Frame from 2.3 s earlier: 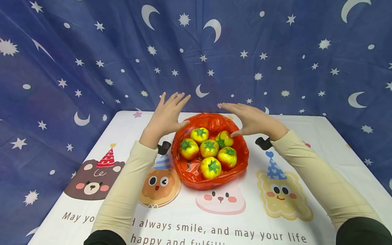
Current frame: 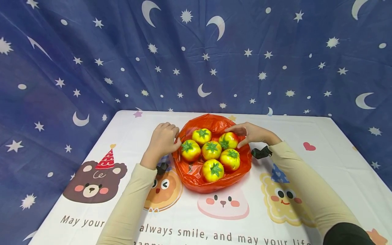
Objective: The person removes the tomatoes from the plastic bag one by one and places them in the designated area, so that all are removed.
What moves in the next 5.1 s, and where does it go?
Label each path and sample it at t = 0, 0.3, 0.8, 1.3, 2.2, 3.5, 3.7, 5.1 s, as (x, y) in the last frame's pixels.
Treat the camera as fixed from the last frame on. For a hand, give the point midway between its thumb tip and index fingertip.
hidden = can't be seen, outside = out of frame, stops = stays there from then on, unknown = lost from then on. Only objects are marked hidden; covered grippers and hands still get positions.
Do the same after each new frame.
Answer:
yellow-red tomato: (228, 141) (229, 141) (229, 140) (230, 136) (242, 119) (261, 118) (260, 120) (260, 126)
right hand: (230, 139) (230, 139) (231, 138) (232, 133) (245, 117) (265, 118) (265, 120) (265, 126)

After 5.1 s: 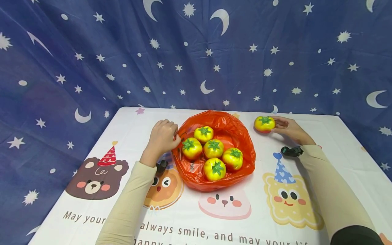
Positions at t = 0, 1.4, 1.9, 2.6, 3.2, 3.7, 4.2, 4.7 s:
right hand: (270, 124) (277, 121) (283, 112) (264, 110) (237, 126) (232, 141) (234, 149) (235, 152)

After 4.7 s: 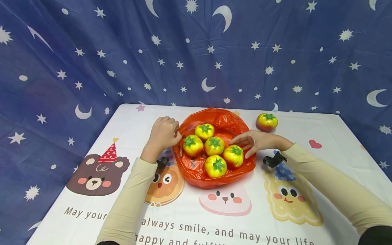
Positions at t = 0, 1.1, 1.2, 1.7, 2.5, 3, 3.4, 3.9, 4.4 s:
yellow-red tomato: (233, 156) (233, 156) (233, 156) (234, 156) (238, 147) (246, 136) (254, 127) (269, 114) (285, 104)
right hand: (235, 150) (233, 150) (233, 150) (233, 150) (239, 140) (247, 130) (256, 122) (272, 109) (289, 99)

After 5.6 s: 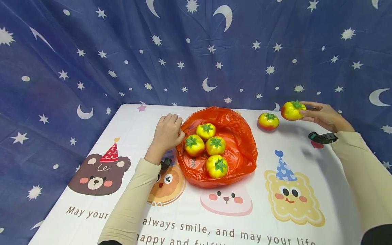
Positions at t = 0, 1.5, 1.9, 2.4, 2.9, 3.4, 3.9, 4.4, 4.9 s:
yellow-red tomato: (293, 110) (289, 122) stops
right hand: (300, 109) (294, 119) (295, 119) (296, 119) (296, 119) (302, 117) (313, 113) (308, 105) (281, 103)

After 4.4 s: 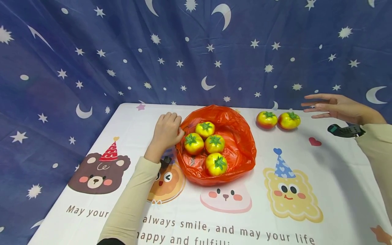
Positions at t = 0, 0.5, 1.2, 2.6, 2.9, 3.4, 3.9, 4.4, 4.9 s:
right hand: (306, 103) (279, 101) (238, 113) (218, 136) stops

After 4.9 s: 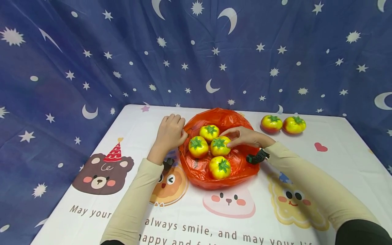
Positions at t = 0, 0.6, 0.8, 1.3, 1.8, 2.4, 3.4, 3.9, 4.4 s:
yellow-red tomato: (220, 146) (225, 140) (227, 137) (235, 128) (246, 122) (262, 113) (298, 101) (304, 101) (307, 103)
right hand: (222, 142) (227, 135) (230, 132) (239, 124) (250, 116) (267, 108) (306, 97) (313, 99) (316, 100)

